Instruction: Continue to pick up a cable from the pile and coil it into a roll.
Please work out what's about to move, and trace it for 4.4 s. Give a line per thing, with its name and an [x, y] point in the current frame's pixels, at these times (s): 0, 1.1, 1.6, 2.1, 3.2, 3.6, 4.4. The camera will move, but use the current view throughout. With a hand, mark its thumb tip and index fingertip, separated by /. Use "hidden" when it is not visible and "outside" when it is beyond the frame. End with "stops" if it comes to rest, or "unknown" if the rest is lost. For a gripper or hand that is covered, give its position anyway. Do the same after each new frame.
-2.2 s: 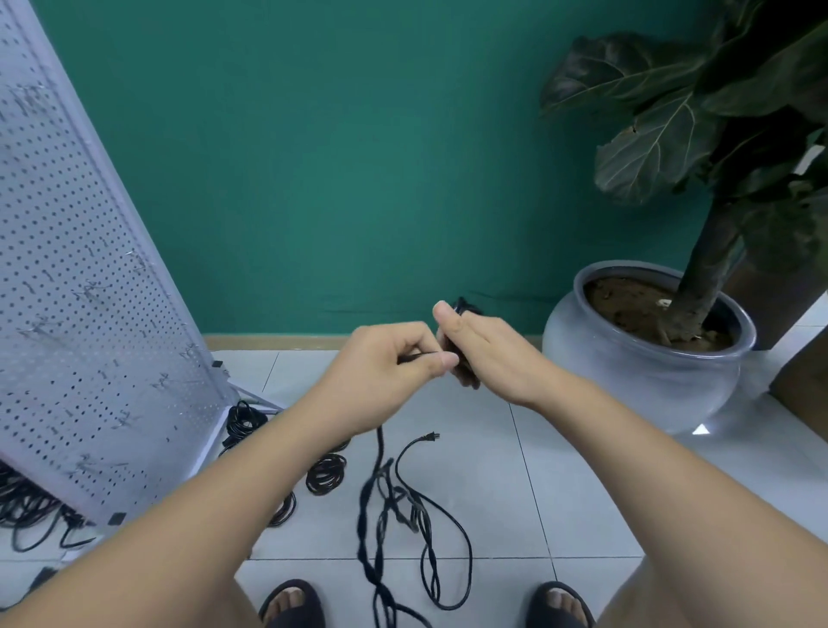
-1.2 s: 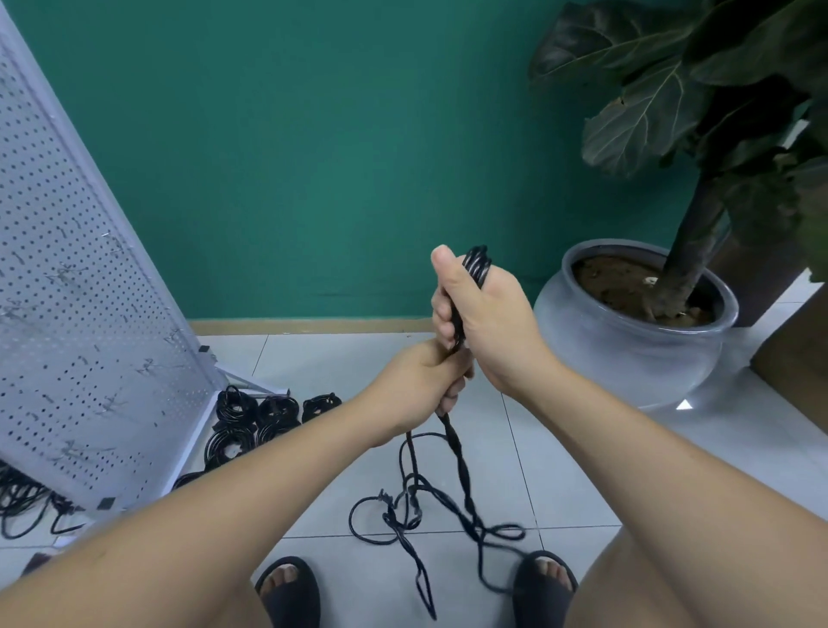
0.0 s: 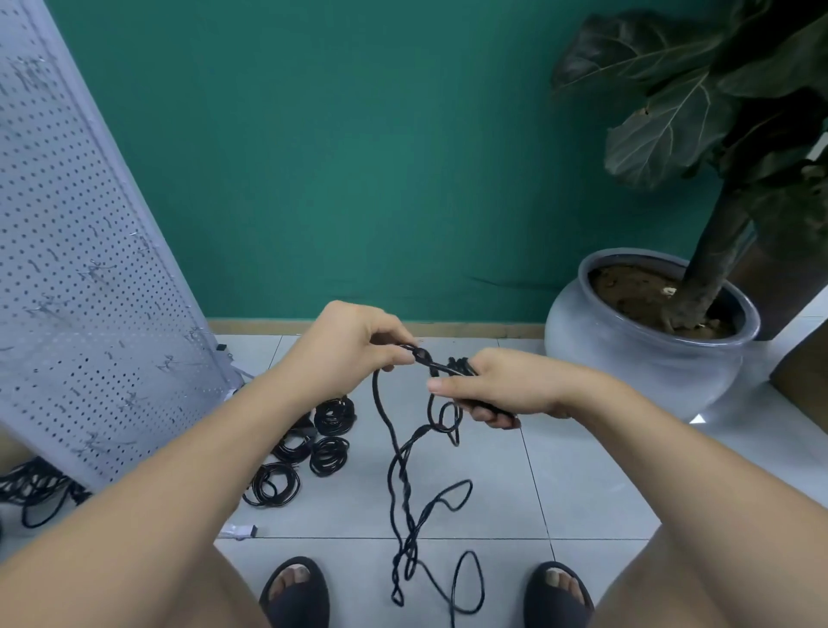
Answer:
black power cable: [450, 370] [517, 379] [503, 350] [465, 346] [460, 397] [476, 369] [502, 312]
left hand: [409, 355]/[414, 348] [362, 339]/[382, 333] [450, 371]/[454, 360] [432, 350]/[450, 371] [403, 367]/[425, 371] [392, 365]/[400, 355] [361, 322]/[373, 330]
right hand: [427, 385]/[473, 403] [467, 349]/[504, 385] [467, 306]/[493, 357] [434, 285]/[452, 344] [413, 381]/[466, 403] [467, 404]/[508, 394] [491, 338]/[526, 333]

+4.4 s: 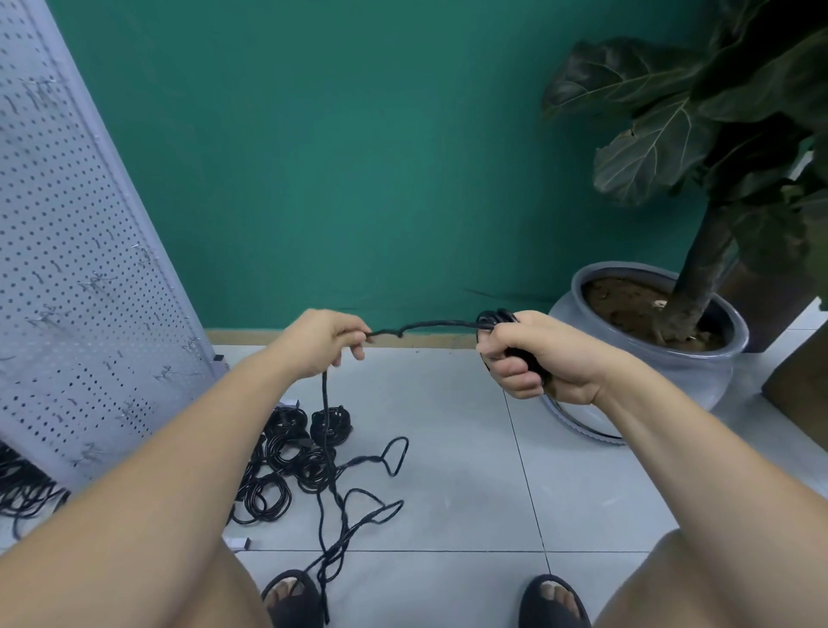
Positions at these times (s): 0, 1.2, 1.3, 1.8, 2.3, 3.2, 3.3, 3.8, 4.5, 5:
black power cable: [494, 324] [505, 326] [509, 326] [537, 315] [543, 314] [494, 352] [504, 336] [532, 282] [444, 400] [496, 323]
left hand: [358, 333]/[369, 342] [369, 302]/[383, 322] [390, 307]/[400, 324] [430, 329]/[438, 329] [449, 343]/[463, 366] [446, 363]/[456, 369] [463, 371]/[465, 391] [496, 375]/[478, 410] [422, 310]/[408, 348] [449, 322]/[444, 381]
right hand: [483, 350]/[516, 345] [477, 318]/[511, 325] [480, 315]/[514, 327] [512, 299]/[537, 316] [515, 295]/[539, 309] [458, 331]/[485, 351] [475, 306]/[492, 326] [508, 257]/[512, 303] [405, 346]/[432, 416] [470, 269]/[480, 309]

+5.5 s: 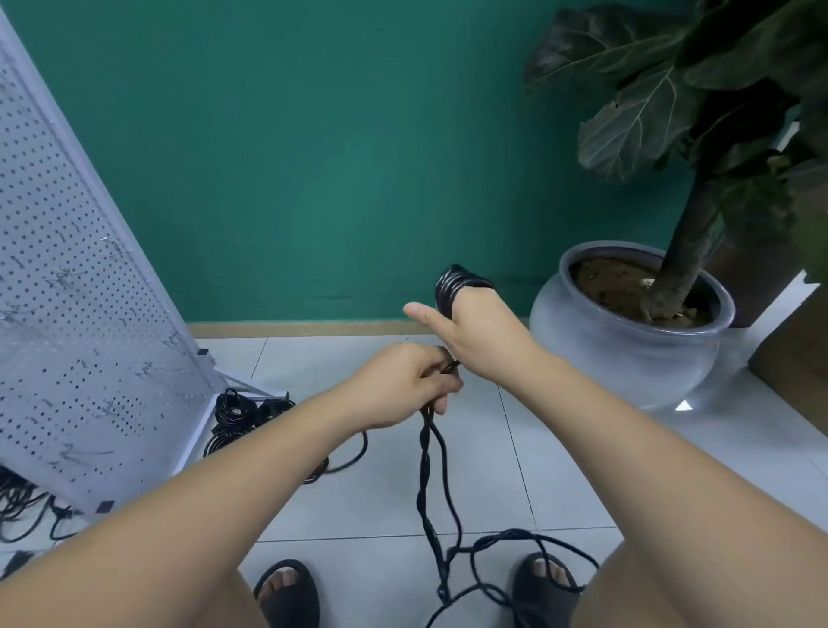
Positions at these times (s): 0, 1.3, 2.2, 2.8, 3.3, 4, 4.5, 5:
black power cable: [455, 290] [488, 321] [505, 316] [505, 300] [473, 316] [497, 306] [494, 299] [501, 293]
left hand: [453, 377]/[450, 390] [411, 390]/[417, 384] [348, 351]/[354, 350] [424, 359]/[430, 362] [450, 365]/[442, 340] [368, 332]/[366, 342] [451, 398]/[445, 372] [416, 389]/[406, 372]
right hand: [409, 303]/[462, 324] [482, 363]/[492, 346] [493, 359]/[509, 341] [486, 337]/[502, 328] [454, 355]/[471, 345] [480, 346]/[496, 330] [465, 336]/[487, 321] [477, 328]/[498, 318]

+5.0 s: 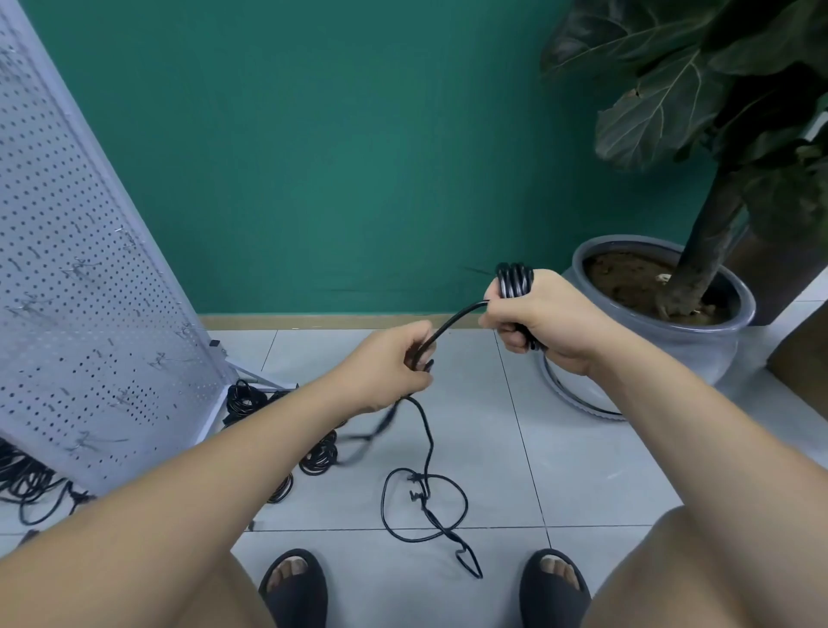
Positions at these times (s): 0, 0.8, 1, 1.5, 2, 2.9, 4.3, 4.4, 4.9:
black power cable: [514, 286] [518, 327] [502, 332] [450, 358] [521, 272] [529, 255] [476, 275] [467, 274] [507, 237]
left hand: [426, 383]/[416, 366] [438, 373]/[442, 352] [425, 328]/[436, 345] [416, 321]/[447, 322] [436, 350]/[465, 325] [416, 402]/[426, 395] [483, 373]/[474, 360] [488, 364]/[481, 357] [458, 334]/[466, 352]
right hand: [489, 321]/[511, 311] [475, 318]/[511, 307] [456, 328]/[491, 317] [410, 348]/[440, 361] [499, 229]/[512, 253] [497, 252]/[501, 274] [446, 244]/[459, 271] [437, 248]/[450, 277] [469, 231]/[483, 264]

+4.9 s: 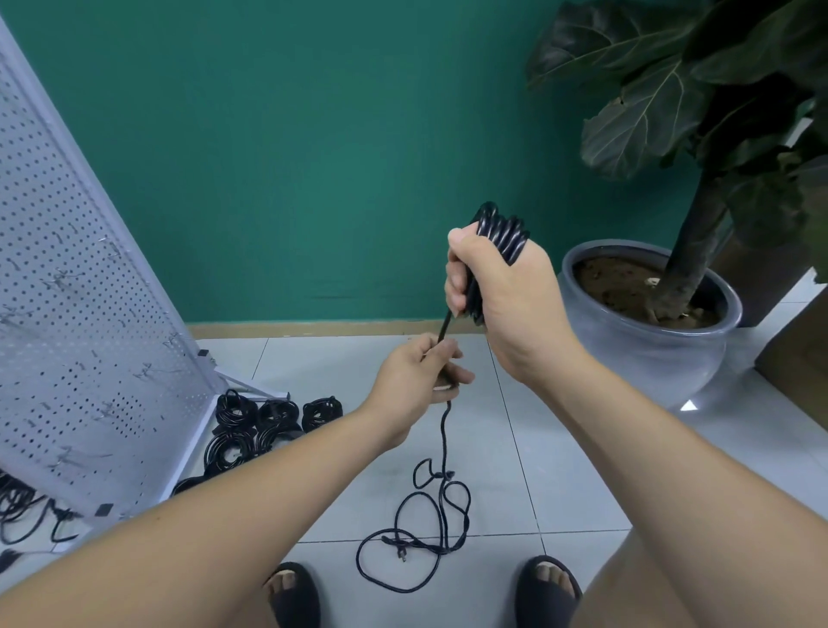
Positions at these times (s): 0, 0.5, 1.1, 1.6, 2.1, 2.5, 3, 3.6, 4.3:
black power cable: [494, 246] [506, 246] [522, 238] [524, 248] [491, 302] [456, 370] [469, 312] [467, 301] [472, 368]
left hand: [448, 342]/[457, 361] [449, 381]/[472, 383] [421, 336]/[420, 340] [477, 410]/[481, 441] [430, 361]/[413, 365] [404, 312]/[390, 339] [440, 337]/[439, 377] [460, 392]/[451, 413] [400, 342]/[410, 333]
right hand: [455, 240]/[470, 275] [468, 249]/[502, 282] [483, 244]/[520, 280] [488, 252]/[526, 286] [466, 309]/[508, 330] [424, 308]/[441, 394] [441, 256]/[447, 303] [424, 328]/[475, 335] [434, 363]/[457, 385]

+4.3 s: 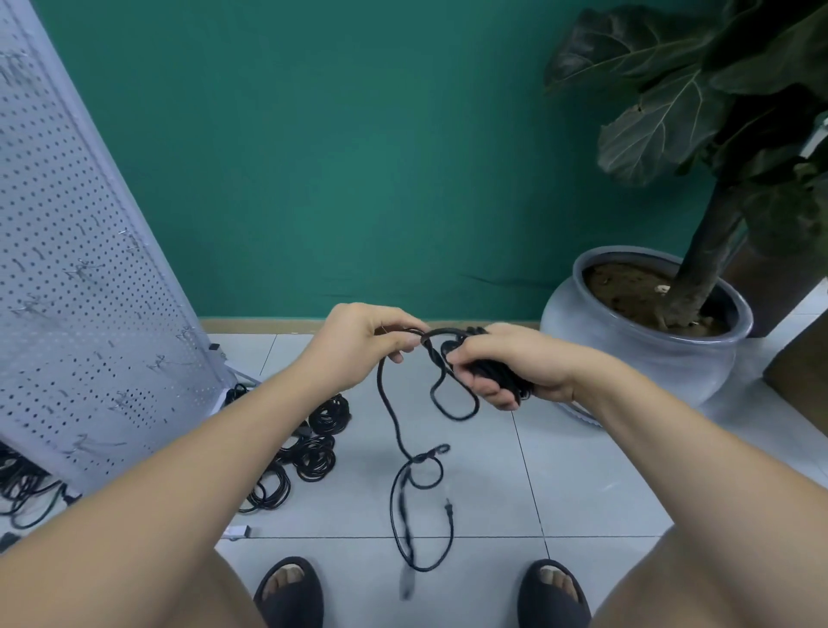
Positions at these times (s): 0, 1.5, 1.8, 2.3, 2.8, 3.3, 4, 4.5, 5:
black power cable: [486, 368] [514, 323] [511, 317] [532, 315] [515, 325] [488, 342] [541, 252] [455, 360] [479, 320]
left hand: [415, 340]/[425, 332] [441, 387]/[432, 363] [430, 377]/[394, 357] [359, 344]/[371, 352] [450, 379]/[449, 345] [425, 298]/[425, 325] [514, 396]/[498, 423] [441, 310]/[423, 326] [446, 321]/[442, 369]
right hand: [449, 361]/[472, 383] [485, 306]/[497, 329] [484, 300]/[495, 322] [503, 285]/[511, 305] [481, 295]/[493, 319] [452, 306]/[471, 343] [502, 239]/[516, 298] [447, 290]/[440, 375] [493, 243]/[450, 328]

